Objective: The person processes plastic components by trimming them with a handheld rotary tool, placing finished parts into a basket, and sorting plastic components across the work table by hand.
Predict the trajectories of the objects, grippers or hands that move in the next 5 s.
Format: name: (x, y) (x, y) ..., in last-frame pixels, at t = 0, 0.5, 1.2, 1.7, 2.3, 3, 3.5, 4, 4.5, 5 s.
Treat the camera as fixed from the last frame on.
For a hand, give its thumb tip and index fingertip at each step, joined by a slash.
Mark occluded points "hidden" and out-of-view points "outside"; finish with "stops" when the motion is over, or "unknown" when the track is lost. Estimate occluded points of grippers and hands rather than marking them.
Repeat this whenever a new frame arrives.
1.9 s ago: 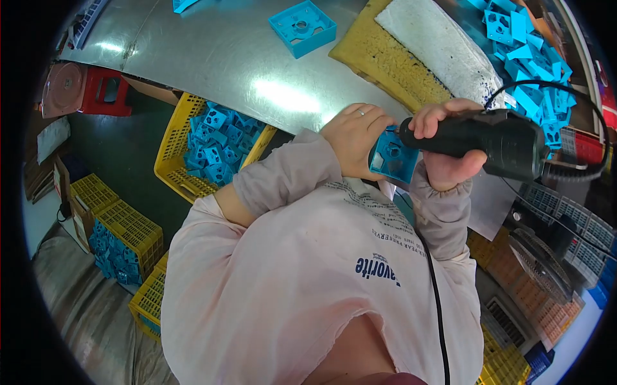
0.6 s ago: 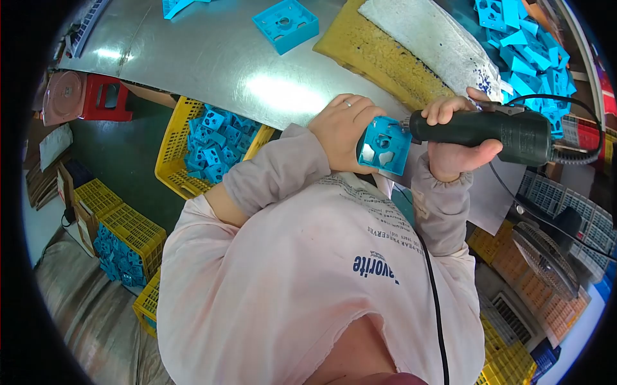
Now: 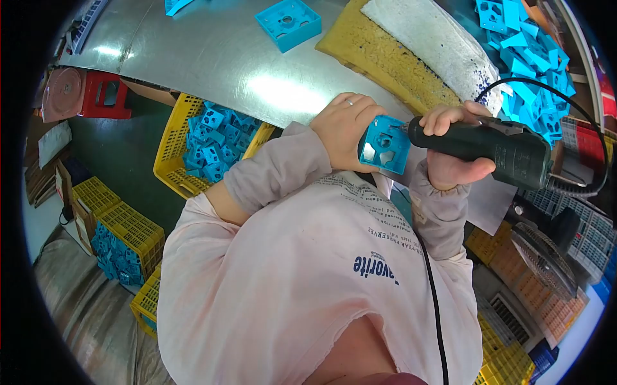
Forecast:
dark green rotary tool: (480, 146) (465, 107) (490, 129) (495, 147) (492, 157) (484, 111) (491, 141) (523, 159) (500, 149) (501, 170)
blue plastic housing: (385, 144) (385, 144) (386, 145) (387, 145) (387, 145) (387, 144) (387, 145) (289, 12) (284, 12) (284, 12)
left hand: (379, 162)/(385, 116) (378, 157)/(385, 111) (380, 160)/(388, 116) (380, 161)/(388, 116) (380, 163)/(388, 118) (378, 159)/(388, 114) (377, 162)/(386, 116) (301, 27)/outside (496, 18)/(510, 8) (504, 14)/(514, 12)
right hand: (496, 183)/(466, 98) (457, 126)/(420, 69) (513, 152)/(476, 83) (509, 168)/(482, 99) (499, 193)/(483, 111) (487, 133)/(449, 78) (498, 157)/(465, 102) (518, 141)/(524, 135) (478, 135)/(495, 125) (481, 155)/(503, 141)

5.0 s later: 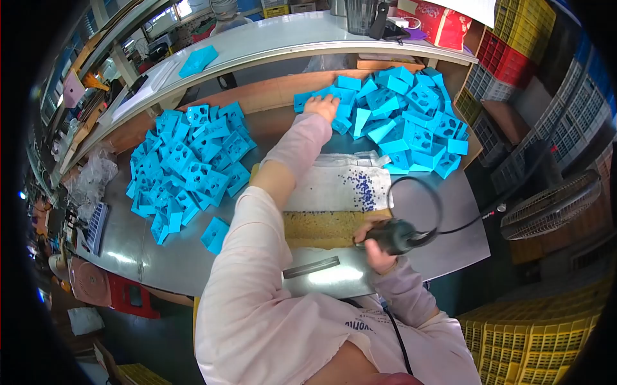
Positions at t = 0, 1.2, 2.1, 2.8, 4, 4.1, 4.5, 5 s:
dark green rotary tool: (388, 236) (346, 258) (304, 263) (297, 264) (295, 239) (308, 238) (326, 243) (310, 253)
blue plastic housing: (322, 98) (310, 281) (302, 283) stops
left hand: (332, 114)/(336, 102) (307, 306)/(308, 298) (306, 294)/(289, 265) stops
right hand: (360, 244)/(370, 218) (355, 270)/(334, 226) (313, 281)/(291, 240) (312, 279)/(287, 243) (304, 241)/(280, 220) (326, 241)/(291, 218) (345, 246)/(309, 220) (329, 269)/(297, 235)

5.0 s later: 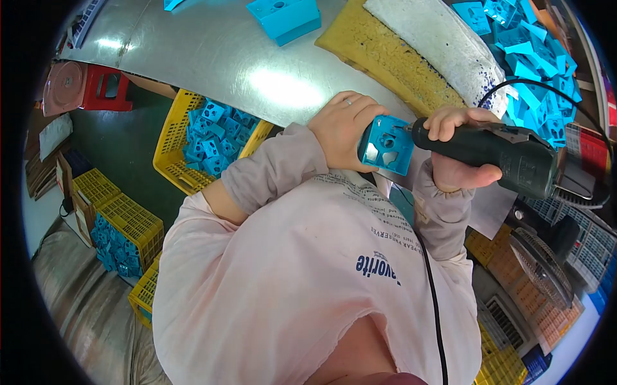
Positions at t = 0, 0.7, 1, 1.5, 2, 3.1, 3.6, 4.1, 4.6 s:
dark green rotary tool: (485, 150) (473, 98) (483, 114) (501, 150) (501, 159) (487, 134) (533, 171) (514, 150) (511, 155)
blue plastic housing: (388, 144) (388, 145) (388, 145) (388, 144) (389, 144) (388, 145) outside outside outside
left hand: (377, 160)/(388, 114) (377, 159)/(387, 110) (377, 160)/(390, 112) (375, 159)/(391, 114) (376, 161)/(390, 115) (374, 161)/(389, 114) (301, 27)/outside (471, 27)/(473, 16) (485, 15)/(483, 13)
right hand: (501, 197)/(474, 107) (482, 124)/(431, 62) (506, 142)/(459, 65) (520, 185)/(496, 104) (514, 202)/(499, 113) (480, 158)/(455, 82) (539, 163)/(542, 139) (497, 133)/(515, 124) (495, 142)/(506, 123)

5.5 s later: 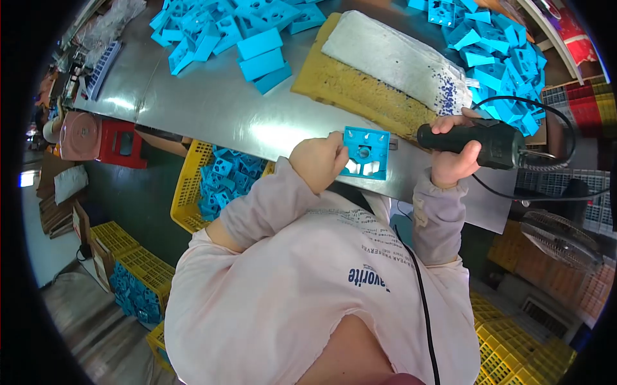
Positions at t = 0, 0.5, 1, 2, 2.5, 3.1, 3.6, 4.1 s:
dark green rotary tool: (472, 141) (442, 148) (409, 128) (401, 123) (390, 120) (366, 80) (405, 100) (429, 121)
left hand: (344, 151)/(336, 151) (344, 152)/(336, 153) (350, 176)/(348, 125) (350, 171)/(346, 128) (349, 170)/(346, 128) (351, 170)/(343, 127) (350, 170)/(347, 128) (351, 172)/(348, 129)
right hand: (476, 145)/(466, 109) (461, 172)/(428, 106) (419, 146)/(392, 94) (428, 145)/(387, 90) (412, 146)/(374, 93) (364, 88)/(341, 76) (437, 106)/(385, 69) (459, 145)/(416, 89)

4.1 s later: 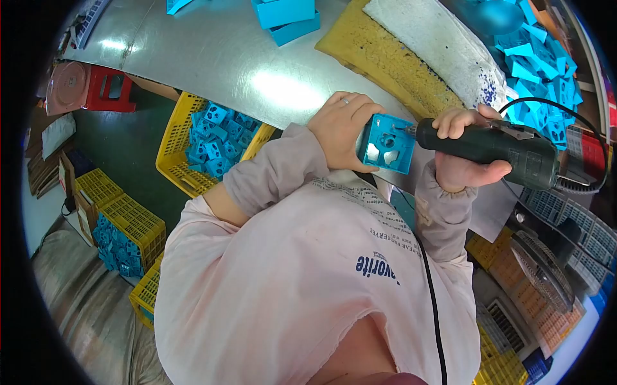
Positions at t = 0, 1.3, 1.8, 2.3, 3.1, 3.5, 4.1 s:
dark green rotary tool: (488, 147) (475, 123) (468, 96) (500, 137) (500, 153) (490, 130) (485, 123)
right hand: (511, 189)/(484, 103) (489, 166)/(449, 90) (464, 115)/(425, 62) (525, 166)/(490, 91) (513, 190)/(492, 109) (499, 158)/(463, 91) (480, 146)/(448, 80)

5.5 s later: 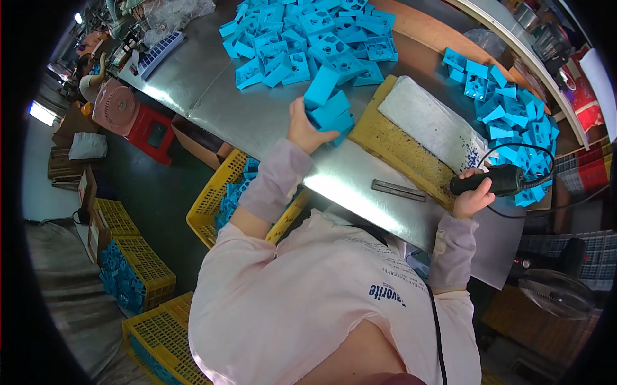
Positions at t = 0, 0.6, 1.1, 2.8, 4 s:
dark green rotary tool: (490, 181) (488, 184) (485, 177) (458, 189) (458, 189)
blue plastic housing: (341, 135) (241, 195) hidden hidden hidden
blue plastic housing: (337, 123) (231, 189) hidden hidden hidden
blue plastic housing: (330, 108) (218, 182) hidden hidden hidden
blue plastic housing: (321, 87) (197, 173) hidden hidden hidden
left hand: (335, 133)/(308, 97) (226, 195)/(192, 185) (246, 206)/(223, 199) unknown
right hand: (487, 177)/(485, 164) (495, 180)/(476, 173) (478, 169)/(479, 168) unknown

